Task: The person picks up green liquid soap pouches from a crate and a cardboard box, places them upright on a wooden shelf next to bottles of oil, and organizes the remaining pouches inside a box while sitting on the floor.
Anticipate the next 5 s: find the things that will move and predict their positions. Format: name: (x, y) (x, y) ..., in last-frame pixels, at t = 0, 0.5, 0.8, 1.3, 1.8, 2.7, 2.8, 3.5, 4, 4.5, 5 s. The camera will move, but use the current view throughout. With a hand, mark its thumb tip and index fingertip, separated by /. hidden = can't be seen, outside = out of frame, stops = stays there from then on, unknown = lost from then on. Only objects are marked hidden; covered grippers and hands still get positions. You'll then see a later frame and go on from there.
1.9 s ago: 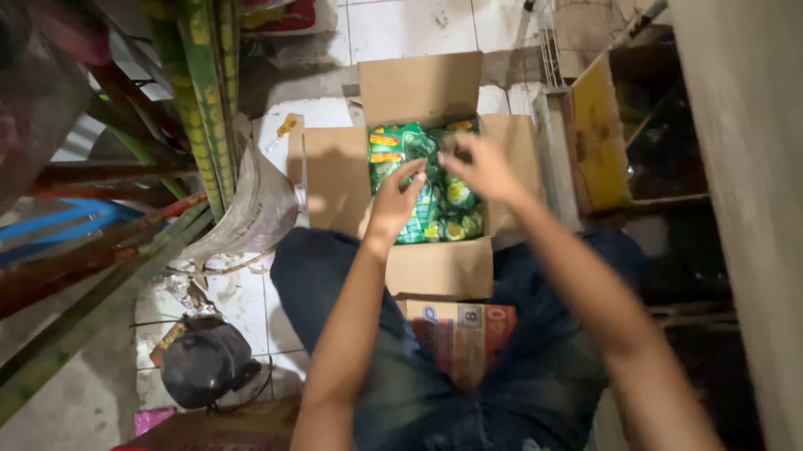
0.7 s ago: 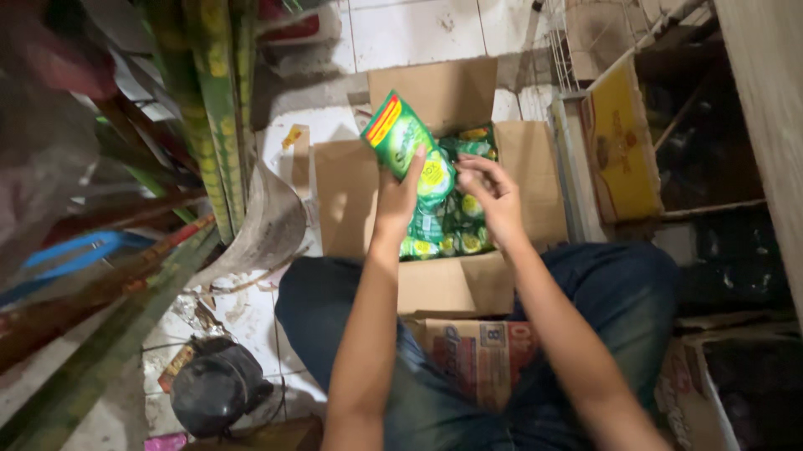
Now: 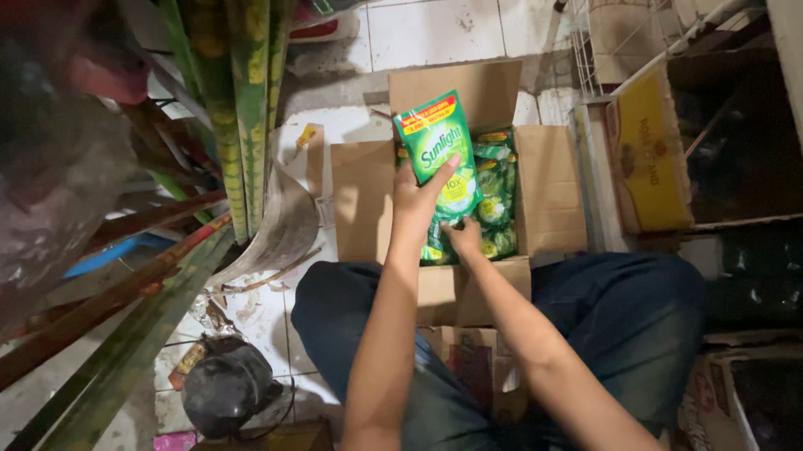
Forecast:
green Sunlight soap pouch: (439, 155) (437, 179) (486, 211) (501, 253) (636, 67) outside outside outside outside outside outside
green Sunlight soap pouch: (439, 241) (513, 203) (536, 208) (561, 297) (772, 109) outside outside outside stops
left hand: (455, 160)/(449, 152) (445, 174)/(448, 170) (489, 204)/(497, 200) (536, 264)/(532, 241) (654, 89)/(654, 76) outside outside outside outside outside outside
right hand: (441, 223)/(454, 221) (508, 209)/(513, 197) (528, 225)/(542, 207) (565, 291)/(579, 254) (729, 154)/(728, 127) outside outside outside outside outside outside

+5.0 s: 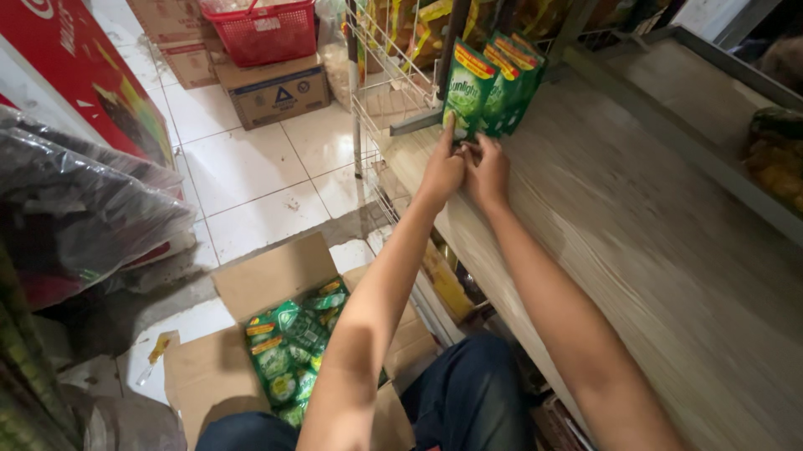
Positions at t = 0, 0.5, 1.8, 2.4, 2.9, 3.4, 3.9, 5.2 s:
green Sunlight soap pouch: (467, 91) hidden hidden hidden hidden hidden (491, 101) (491, 101)
green Sunlight soap pouch: hidden hidden (328, 341) (354, 368) (357, 367) (374, 355) (462, 146) (462, 105)
left hand: (463, 154)/(452, 115) (357, 279)/(352, 249) (314, 336)/(323, 330) (351, 395)/(337, 347) (359, 419)/(336, 349) (367, 415)/(353, 336) (424, 220)/(407, 172) (453, 164)/(446, 113)
right hand: (467, 146)/(474, 134) (390, 175)/(394, 171) (355, 363)/(353, 354) (378, 420)/(378, 380) (388, 410)/(384, 382) (406, 371)/(398, 349) (482, 171)/(482, 164) (463, 147)/(464, 148)

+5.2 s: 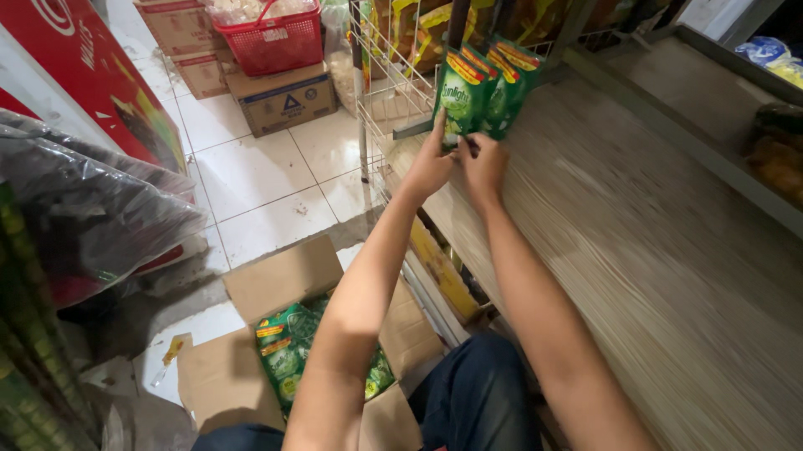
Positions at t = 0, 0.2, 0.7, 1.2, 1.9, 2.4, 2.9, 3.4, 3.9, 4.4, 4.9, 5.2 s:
green Sunlight soap pouch: (458, 99) (457, 97) (463, 128) stops
green Sunlight soap pouch: hidden hidden hidden hidden (329, 327) (321, 338) (348, 366) (363, 366) (364, 409) (349, 422) (340, 406) (342, 404)
left hand: (451, 156)/(443, 106) (449, 157)/(442, 105) (442, 174)/(440, 131) (300, 307)/(298, 285) (269, 320)/(259, 298) (287, 322)/(286, 316) (326, 351)/(331, 344) (336, 349)/(334, 335) (374, 394)/(361, 357) (360, 387)/(357, 379) (347, 374)/(344, 373) (346, 372)/(343, 371)
right hand: (459, 138)/(461, 140) (460, 137)/(463, 138) (468, 139)/(482, 134) (346, 265)/(345, 260) (315, 359)/(307, 346) (341, 362)/(332, 340) (362, 412)/(363, 378) (376, 412)/(384, 378) (373, 402)/(388, 371) (369, 410)/(370, 388) (356, 414)/(358, 401) (356, 410)/(366, 401)

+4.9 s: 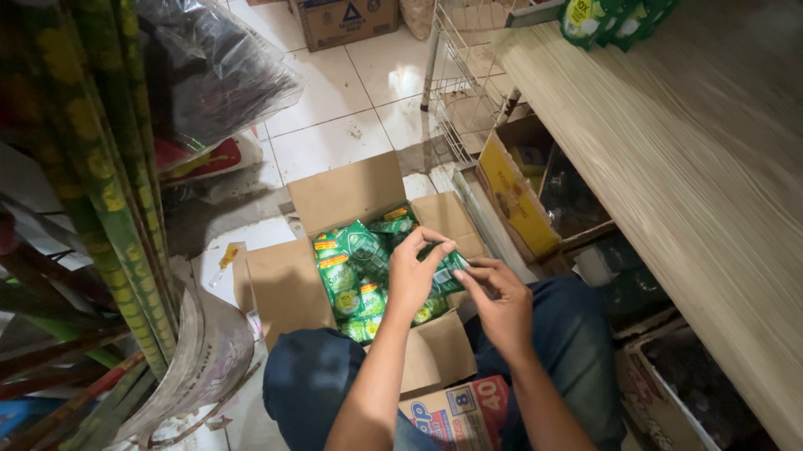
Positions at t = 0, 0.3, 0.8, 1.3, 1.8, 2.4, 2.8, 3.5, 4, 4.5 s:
green Sunlight soap pouch: (444, 271) (445, 269) (444, 267) (425, 254) (457, 281) (472, 253) (451, 265) (435, 266) (417, 256) (446, 221)
left hand: (451, 244)/(447, 244) (450, 242)/(446, 243) (450, 245)/(446, 245) (413, 227)/(414, 229) (450, 259)/(451, 259) (447, 248)/(450, 227) (447, 251)/(446, 242) (438, 239)/(435, 243) (411, 224)/(405, 221) (431, 182)/(431, 185)
right hand: (461, 276)/(464, 265) (459, 275)/(469, 269) (465, 278)/(469, 268) (480, 272)/(473, 261) (475, 275)/(454, 274) (498, 242)/(503, 230) (475, 244)/(481, 231) (449, 245)/(451, 240) (438, 257)/(441, 254) (461, 232)/(459, 221)

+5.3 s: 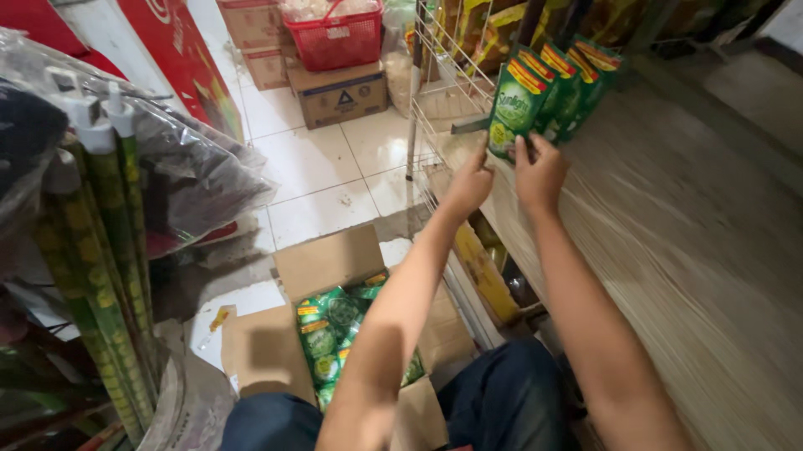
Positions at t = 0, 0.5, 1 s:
left hand: (491, 172)/(487, 135) (504, 168)/(499, 131) (374, 289)/(367, 265)
right hand: (517, 137)/(516, 139) (519, 140)/(528, 131) (395, 217)/(397, 211)

